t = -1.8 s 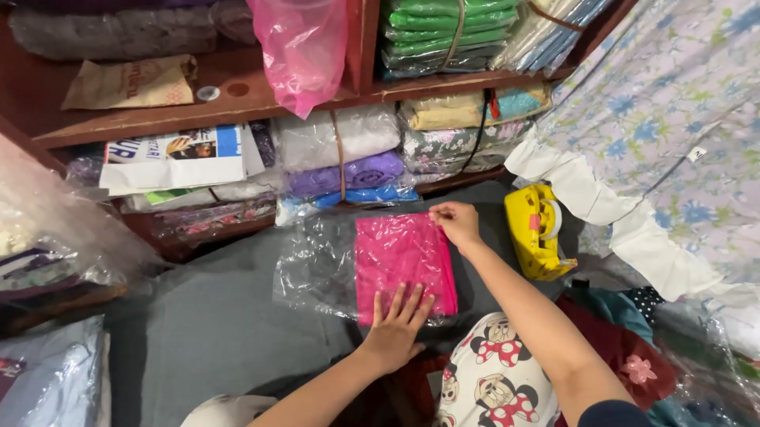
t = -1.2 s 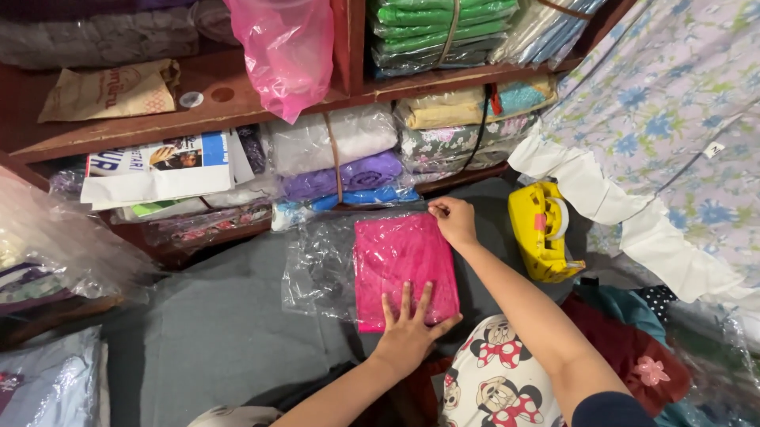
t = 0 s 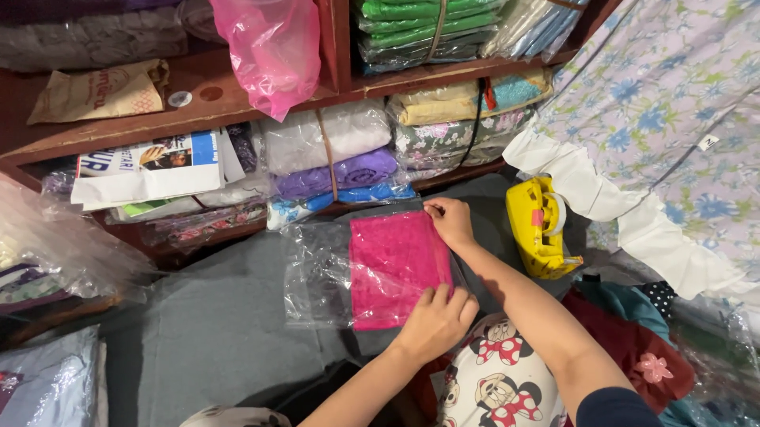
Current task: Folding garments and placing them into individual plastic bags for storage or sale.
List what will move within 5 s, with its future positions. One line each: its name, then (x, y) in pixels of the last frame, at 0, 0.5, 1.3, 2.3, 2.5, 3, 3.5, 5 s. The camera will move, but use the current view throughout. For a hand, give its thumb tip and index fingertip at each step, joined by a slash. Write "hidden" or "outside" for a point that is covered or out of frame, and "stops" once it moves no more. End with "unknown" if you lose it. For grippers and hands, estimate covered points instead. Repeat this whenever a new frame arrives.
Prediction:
folded pink garment: (399, 269) (399, 269) (399, 269) (399, 269) (399, 269) (399, 269) (403, 274) (398, 287)
clear plastic bag: (370, 268) (374, 273) (181, 326) (251, 321) stops
left hand: (464, 311)/(468, 296) (469, 334)/(471, 320) outside (378, 313)/(352, 288) (426, 356)/(422, 343) (421, 335)/(420, 328) (414, 315)/(415, 317) (378, 312)/(388, 310)
right hand: (429, 210)/(426, 204) (430, 211)/(428, 205) (420, 241)/(424, 214) (401, 237)/(394, 213) (402, 243)/(393, 210) (404, 243)/(393, 218) (405, 243)/(386, 220) (405, 253)/(387, 244)

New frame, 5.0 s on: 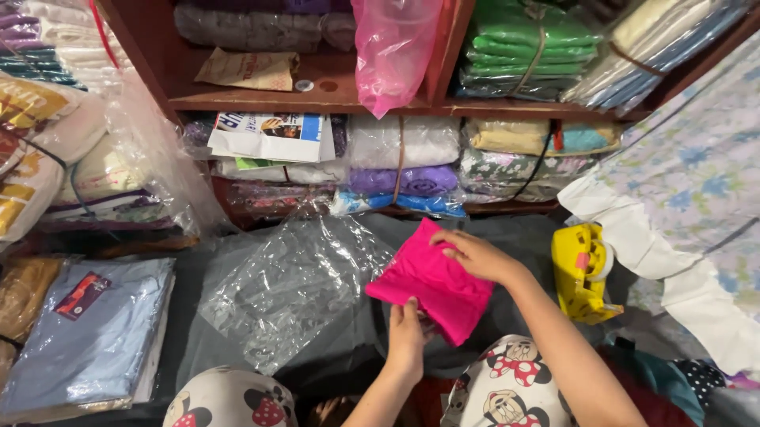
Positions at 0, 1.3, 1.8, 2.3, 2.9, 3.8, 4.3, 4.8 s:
folded pink garment: (435, 282) (362, 255) (345, 262) (340, 266) stops
clear plastic bag: (294, 285) (294, 272) (316, 268) (311, 275) (320, 270) (316, 272) stops
left hand: (411, 301)/(419, 303) (229, 293)/(231, 299) (257, 288)/(257, 291) (258, 288)/(258, 290) (285, 297)/(280, 279) (284, 304)/(282, 306) (277, 300)/(276, 306) (247, 316)/(249, 326)
right hand: (447, 254)/(433, 242) (364, 251)/(370, 234) (343, 257)/(345, 240) (339, 265)/(343, 242) stops

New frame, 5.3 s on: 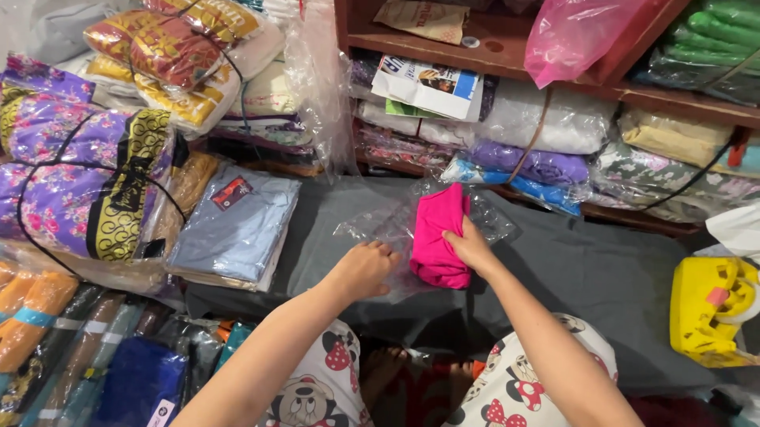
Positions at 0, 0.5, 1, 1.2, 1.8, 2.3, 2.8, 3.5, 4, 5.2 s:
folded pink garment: (439, 237) (437, 236) (483, 292) (453, 334) (465, 318) (468, 318) (478, 331) (487, 340) (457, 366) (532, 315)
clear plastic bag: (413, 234) (412, 232) (430, 220) (438, 225) (450, 235) (458, 236) (462, 237) (461, 237) (470, 242) (465, 249)
left hand: (385, 290)/(391, 259) (385, 269)/(385, 261) (405, 256)/(400, 256) (416, 257)/(418, 254) (443, 268)/(448, 269) (449, 268)/(451, 268) (454, 245)/(456, 242) (431, 243)/(439, 233) (467, 265)/(470, 261) (486, 272)/(489, 255)
right hand: (443, 234)/(447, 214) (439, 235)/(443, 216) (508, 300)/(481, 221) (474, 344)/(434, 269) (476, 335)/(460, 284) (479, 337)/(468, 292) (493, 345)/(480, 317) (505, 351)/(486, 323) (464, 365)/(452, 292) (543, 330)/(563, 298)

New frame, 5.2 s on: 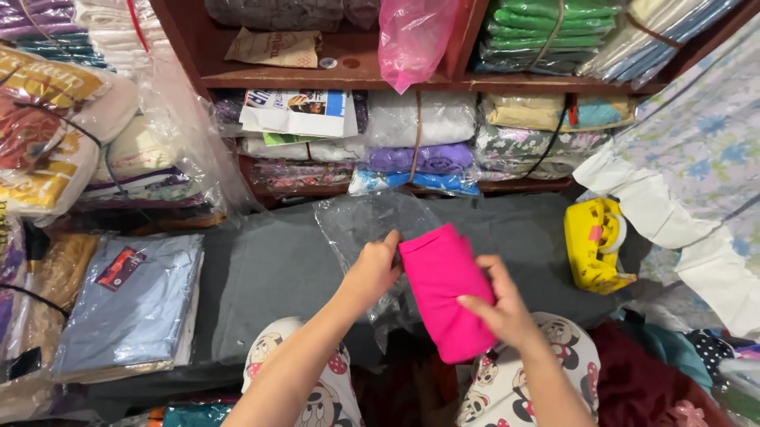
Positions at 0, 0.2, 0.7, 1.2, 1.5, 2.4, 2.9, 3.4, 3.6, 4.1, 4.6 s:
folded pink garment: (449, 293) (430, 300) (421, 302) (444, 282) (445, 283) (508, 280) (478, 261) (475, 260) (469, 251) (468, 251) (460, 249)
clear plastic bag: (378, 251) (385, 249) (388, 250) (460, 248) (454, 253) (482, 253) (494, 267) (492, 252) (487, 246) (485, 258) (471, 258)
left hand: (401, 267)/(400, 250) (398, 253)/(398, 248) (449, 286)/(452, 271) (509, 323)/(503, 309) (484, 346)/(479, 302) (446, 351)/(450, 346) (457, 342)/(454, 308) (467, 341)/(449, 290) (475, 337)/(478, 315) (446, 319)/(443, 304) (446, 325)/(462, 317)
right hand: (460, 303)/(470, 270) (446, 321)/(442, 294) (439, 313)/(455, 276) (473, 290)/(478, 269) (464, 282)/(459, 264) (527, 285)/(489, 254) (499, 247)/(491, 236) (502, 245)/(499, 231) (499, 237)/(499, 225) (476, 236)/(484, 222) (459, 241)/(462, 227)

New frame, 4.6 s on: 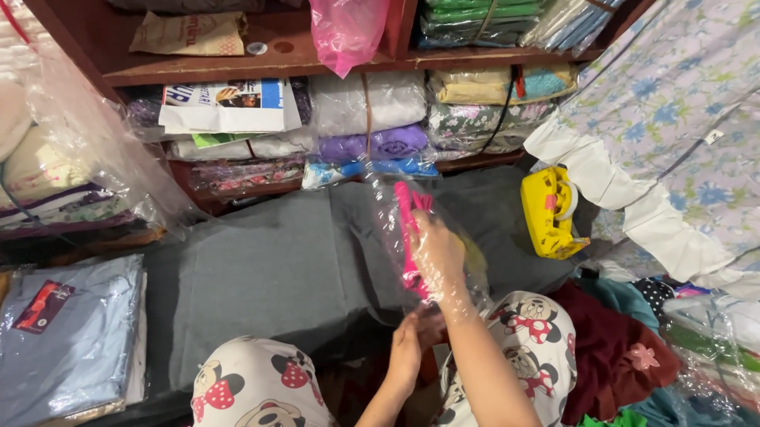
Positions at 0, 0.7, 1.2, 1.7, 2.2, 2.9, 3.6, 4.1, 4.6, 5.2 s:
folded pink garment: (414, 240) (408, 235) (404, 239) (400, 249) (396, 243) (415, 253) (396, 242) (400, 235) stops
clear plastic bag: (427, 247) (413, 249) (403, 249) (400, 259) (400, 255) (415, 271) (407, 271) (410, 267) (415, 267) (418, 266)
left hand: (411, 318)/(426, 306) (420, 330)/(416, 315) (426, 341)/(393, 325) (412, 339)/(412, 310) (416, 338)/(419, 320) (417, 354)/(419, 339) (389, 347)/(385, 347) (417, 355)/(384, 322) (417, 247)/(417, 225) (422, 262)/(420, 232)
right hand: (412, 232)/(414, 216) (407, 232)/(408, 214) (375, 252)/(379, 242) (383, 281)/(384, 247) (393, 259)/(395, 237) (392, 269)/(409, 236) (378, 265)/(394, 230) (412, 276)/(430, 246) (466, 325)/(465, 304) (476, 329)/(470, 315)

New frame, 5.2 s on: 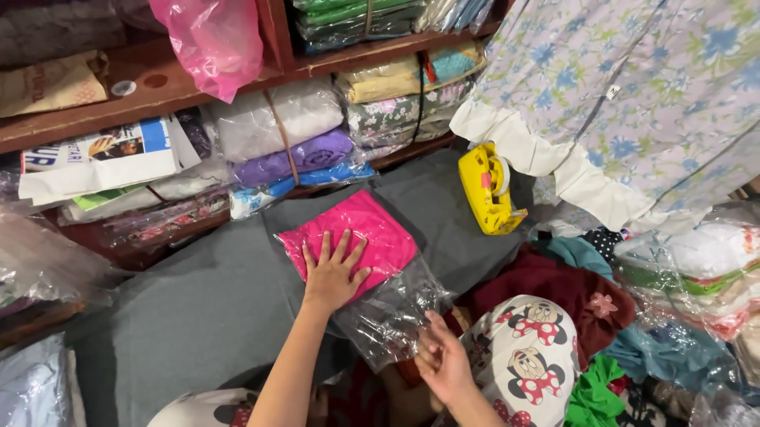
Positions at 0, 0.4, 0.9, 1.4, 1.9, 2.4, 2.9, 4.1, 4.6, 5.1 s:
folded pink garment: (348, 246) (348, 246) (348, 246) (341, 245) (326, 252) (264, 317) (171, 337) (362, 242) stops
clear plastic bag: (367, 275) (368, 277) (368, 277) (371, 281) (367, 272) (254, 294) (169, 296) (365, 254) (361, 246) (363, 246)
left hand: (370, 270)/(362, 240) (368, 271)/(360, 240) (367, 268)/(357, 238) (385, 257)/(405, 242) (360, 240)/(361, 224) (245, 280)/(216, 277) (183, 301)/(162, 283) (317, 311)/(313, 301) (297, 251)/(310, 250) (303, 231)/(319, 241)
right hand: (433, 326)/(427, 312) (458, 302)/(444, 300) (485, 329)/(497, 331) (406, 385)/(412, 378) (388, 376)/(390, 372) (338, 255)/(353, 216) (248, 254)/(238, 229) (429, 306)/(422, 298) (430, 259)/(423, 254) (429, 241)/(417, 241)

